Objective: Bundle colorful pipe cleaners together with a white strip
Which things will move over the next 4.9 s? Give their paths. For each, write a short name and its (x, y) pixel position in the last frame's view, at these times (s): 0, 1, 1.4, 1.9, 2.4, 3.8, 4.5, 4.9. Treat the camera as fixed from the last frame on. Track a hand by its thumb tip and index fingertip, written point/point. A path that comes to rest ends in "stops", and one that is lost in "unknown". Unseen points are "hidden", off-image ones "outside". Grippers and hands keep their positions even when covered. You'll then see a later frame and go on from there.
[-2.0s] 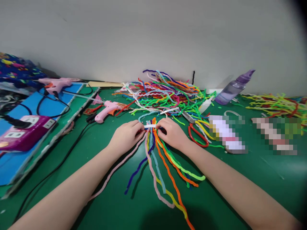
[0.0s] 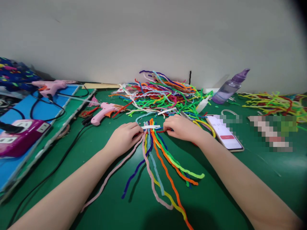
left hand: (143, 134)/(142, 134) (144, 138)/(142, 137) (140, 138)/(136, 140) (141, 139)/(143, 134) (143, 137)/(146, 132) (142, 135)/(147, 135) (141, 137)/(145, 137) (144, 140)/(145, 136)
right hand: (169, 131)/(168, 133) (156, 138)/(156, 137) (157, 137)/(157, 137) (157, 137)/(158, 138) (157, 138)/(157, 137) (157, 137)/(157, 137) (148, 142)/(148, 139) (149, 145)/(144, 146)

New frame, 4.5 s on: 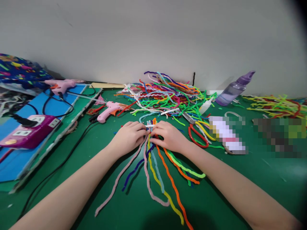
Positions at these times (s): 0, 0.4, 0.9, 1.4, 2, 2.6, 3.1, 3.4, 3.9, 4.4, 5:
bundle of colorful pipe cleaners with white strip: (155, 154) (156, 154) (158, 156) (158, 157) (160, 157) (159, 160) (159, 158) stops
left hand: (144, 135)/(148, 136) (147, 138)/(149, 135) (146, 137)/(148, 135) (149, 144)/(150, 135) (148, 145)/(151, 134) (149, 145)/(149, 135) (148, 143)/(147, 134) (143, 133)/(140, 133) (134, 139)/(136, 139) (145, 144)/(143, 146) (145, 147)/(149, 149)
right hand: (151, 140)/(151, 137) (153, 143)/(148, 144) (149, 149)/(153, 145) (149, 155)/(154, 148) (169, 169)/(161, 161) (146, 153)/(152, 147) (148, 139)/(147, 140) stops

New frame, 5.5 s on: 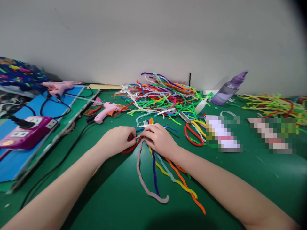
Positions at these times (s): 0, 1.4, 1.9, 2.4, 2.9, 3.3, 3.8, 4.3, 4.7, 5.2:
bundle of colorful pipe cleaners with white strip: (155, 156) (154, 155) (153, 154) (153, 155) (156, 161) (156, 162) stops
left hand: (135, 139)/(133, 141) (141, 134)/(137, 135) (144, 135)/(138, 135) (148, 136)/(150, 133) (171, 155)/(175, 141) (170, 159)/(175, 143) (170, 158)/(175, 142) (169, 158)/(175, 142) (170, 158)/(175, 142) (170, 159)/(174, 145)
right hand: (145, 139)/(141, 136) (150, 132)/(149, 132) (151, 133)/(150, 131) (168, 110)/(165, 107) (154, 124)/(153, 125) (151, 125)/(151, 126) (154, 121)/(153, 122) (157, 121)/(155, 120) (156, 118)/(154, 119) (159, 118)/(152, 119)

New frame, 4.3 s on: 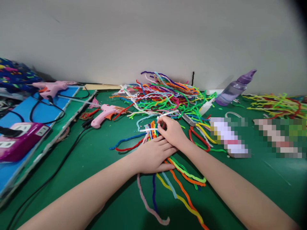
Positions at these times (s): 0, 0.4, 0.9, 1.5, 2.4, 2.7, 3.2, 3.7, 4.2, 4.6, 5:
bundle of colorful pipe cleaners with white strip: (159, 174) (159, 174) (159, 176) (156, 161) stops
left hand: (176, 169)/(180, 150) (176, 169)/(181, 150) (177, 170)/(181, 153) (144, 140)/(138, 145) (147, 127)/(146, 128) (149, 129)/(147, 128) (150, 130)/(148, 129) (150, 130)/(149, 129) (149, 130)/(151, 126) (148, 131)/(152, 125) (149, 130)/(150, 127)
right hand: (161, 126)/(158, 124) (160, 123)/(156, 123) (164, 124)/(155, 125) (154, 134)/(148, 135) (154, 129)/(150, 127) (154, 130)/(149, 129) (153, 132)/(149, 131) (153, 130)/(152, 130) stops

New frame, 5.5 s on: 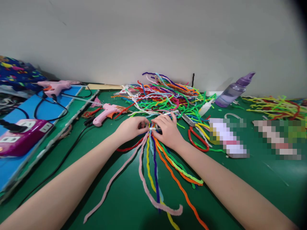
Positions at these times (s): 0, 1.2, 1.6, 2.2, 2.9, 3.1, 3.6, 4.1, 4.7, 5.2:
left hand: (149, 128)/(148, 126) (149, 125)/(148, 125) (148, 125)/(149, 122) (152, 134)/(150, 128) (153, 137)/(149, 130) (152, 137)/(149, 129) (153, 137)/(152, 130) (152, 136)/(153, 131) (151, 139)/(153, 130) (151, 140)/(152, 131)
right hand: (154, 129)/(152, 123) (154, 129)/(151, 128) (153, 129)/(150, 128) (155, 128)/(152, 129) (161, 123)/(155, 122) (161, 124)/(155, 123) (161, 124)/(156, 117) (155, 129)/(158, 128) (155, 129)/(155, 130) (152, 130)/(151, 130)

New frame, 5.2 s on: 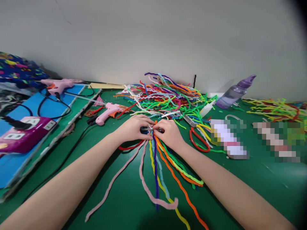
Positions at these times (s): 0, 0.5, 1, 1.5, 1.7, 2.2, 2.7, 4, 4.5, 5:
left hand: (153, 139)/(155, 131) (153, 139)/(155, 128) (152, 139)/(154, 129) (151, 138)/(152, 131) (152, 140)/(152, 129) (152, 140)/(154, 129) (151, 140)/(154, 129) (153, 140)/(155, 129) (152, 125)/(155, 123) (146, 142)/(139, 139)
right hand: (155, 130)/(153, 130) (152, 130)/(150, 131) (151, 131)/(151, 132) (148, 133)/(150, 134) (151, 135)/(152, 135) (160, 127)/(148, 125) (156, 134)/(150, 133) (158, 125)/(147, 124) (167, 133)/(165, 131) (161, 143)/(156, 138)

